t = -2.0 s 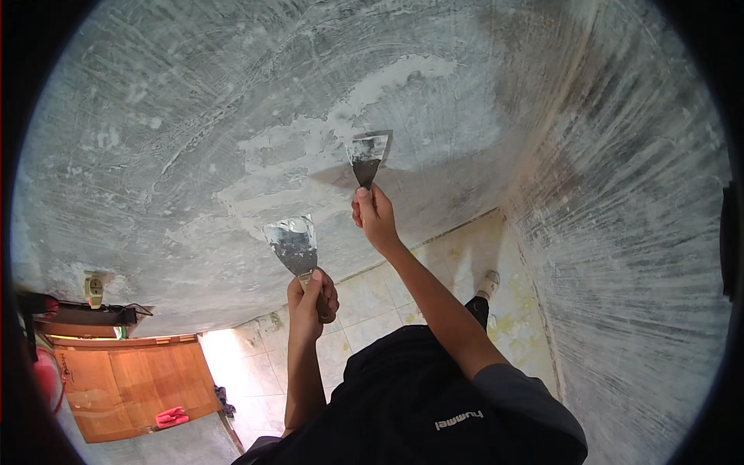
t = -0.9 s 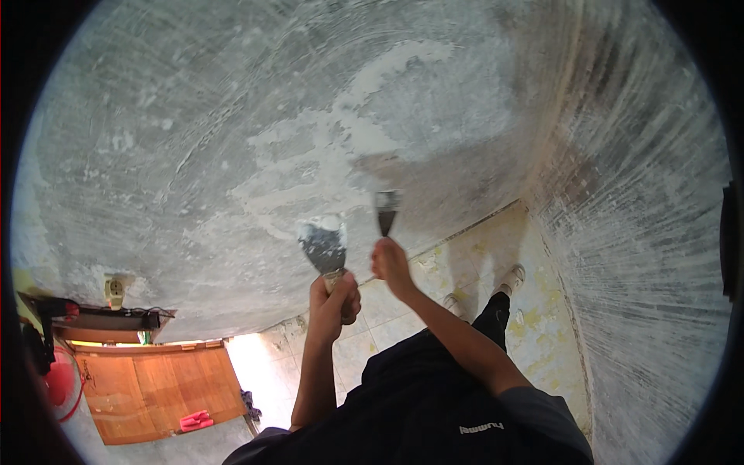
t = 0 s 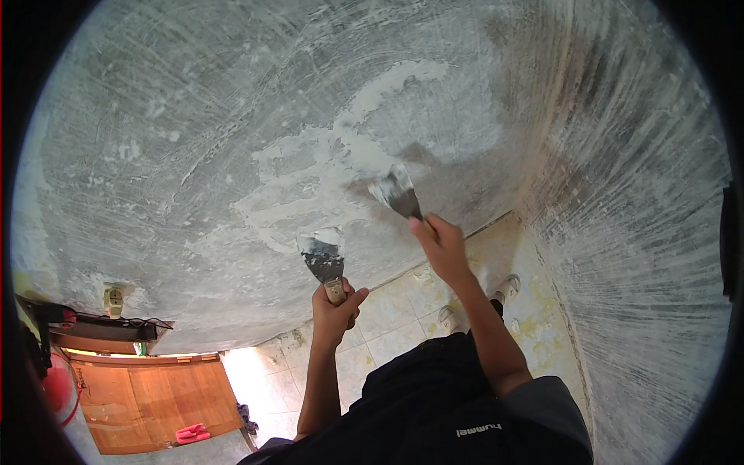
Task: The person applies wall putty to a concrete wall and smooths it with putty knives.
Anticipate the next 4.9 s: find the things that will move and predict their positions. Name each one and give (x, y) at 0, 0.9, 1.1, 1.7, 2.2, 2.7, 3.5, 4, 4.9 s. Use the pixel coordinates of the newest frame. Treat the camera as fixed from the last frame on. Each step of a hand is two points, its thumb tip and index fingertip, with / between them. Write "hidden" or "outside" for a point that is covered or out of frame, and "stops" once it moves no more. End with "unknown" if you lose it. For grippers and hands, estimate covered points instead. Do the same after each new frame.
wide putty knife with pale wooden handle: (327, 267) (342, 268) (345, 265) (350, 265) (354, 261) (354, 253) (342, 237) (331, 252) (346, 246)
putty knife with dark tapered blade: (403, 200) (394, 160) (413, 185) (399, 163) (402, 168) (418, 184) (419, 206) (408, 165) (432, 187)
left hand: (364, 291)/(346, 294) (376, 292)/(358, 294) (380, 289)/(362, 291) (380, 291)/(364, 292) (382, 289)/(366, 288) (384, 280)/(368, 280) (379, 263)/(361, 265) (367, 273)/(350, 277) (379, 269)/(362, 272)
right hand: (412, 224)/(427, 240) (396, 181)/(402, 197) (409, 200)/(410, 213) (402, 184)/(409, 198) (404, 184)/(417, 198) (420, 204)/(433, 221) (428, 229)/(446, 240) (410, 179)/(419, 188) (434, 203)/(445, 215)

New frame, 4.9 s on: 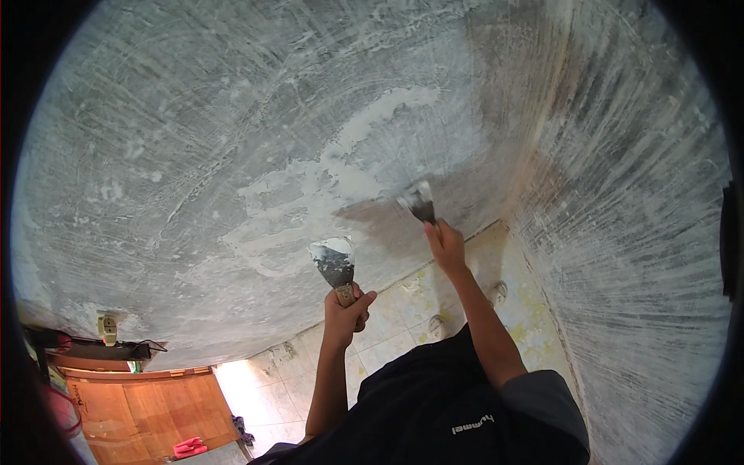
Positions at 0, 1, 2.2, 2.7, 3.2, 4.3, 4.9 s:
wide putty knife with pale wooden handle: (337, 272) (342, 272) (344, 279) (347, 280) (348, 266) (351, 250) (351, 231)
putty knife with dark tapered blade: (422, 208) (369, 244) (400, 177) (421, 184) (399, 182) (414, 221) (422, 221)
left hand: (371, 293)/(354, 297) (373, 290)/(358, 295) (378, 298)/(362, 303) (380, 301)/(364, 304) (385, 284)/(369, 291) (385, 268)/(372, 274) (386, 250)/(373, 256)
right hand: (424, 224)/(435, 236) (387, 261)/(410, 265) (405, 195)/(417, 206) (420, 200)/(431, 211) (409, 201)/(421, 211) (417, 239)/(430, 248) (431, 239)/(448, 250)

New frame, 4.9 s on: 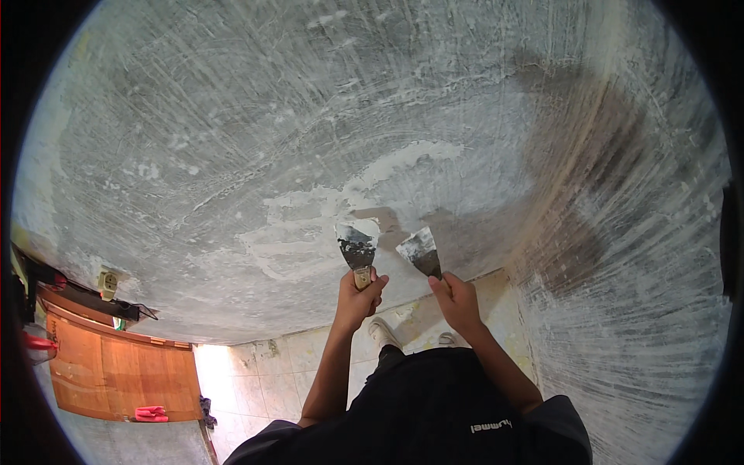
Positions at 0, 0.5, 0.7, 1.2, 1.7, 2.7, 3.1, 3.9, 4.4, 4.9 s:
wide putty knife with pale wooden handle: (359, 255) (355, 265) (352, 265) (364, 267) (386, 276) (359, 276) (363, 272) (376, 268) (367, 269) (358, 277)
putty knife with dark tapered blade: (425, 259) (431, 234) (423, 221) (426, 219) (417, 261) (419, 215) (425, 216) (422, 249) (438, 244) (434, 217)
left hand: (387, 279)/(374, 282) (383, 284)/(370, 287) (380, 289)/(368, 292) (388, 293)/(376, 294) (408, 296)/(394, 300) (389, 297)/(373, 303) (390, 294)/(375, 298) (401, 292)/(386, 295) (393, 292)/(379, 295) (387, 299)/(372, 302)
right hand: (430, 278)/(444, 291) (434, 246)/(442, 256) (429, 240)/(437, 249) (431, 238)/(440, 249) (430, 281)/(446, 289) (419, 237)/(428, 245) (427, 235)/(434, 246) (432, 266)/(447, 277) (445, 267)/(461, 276) (435, 232)/(444, 243)

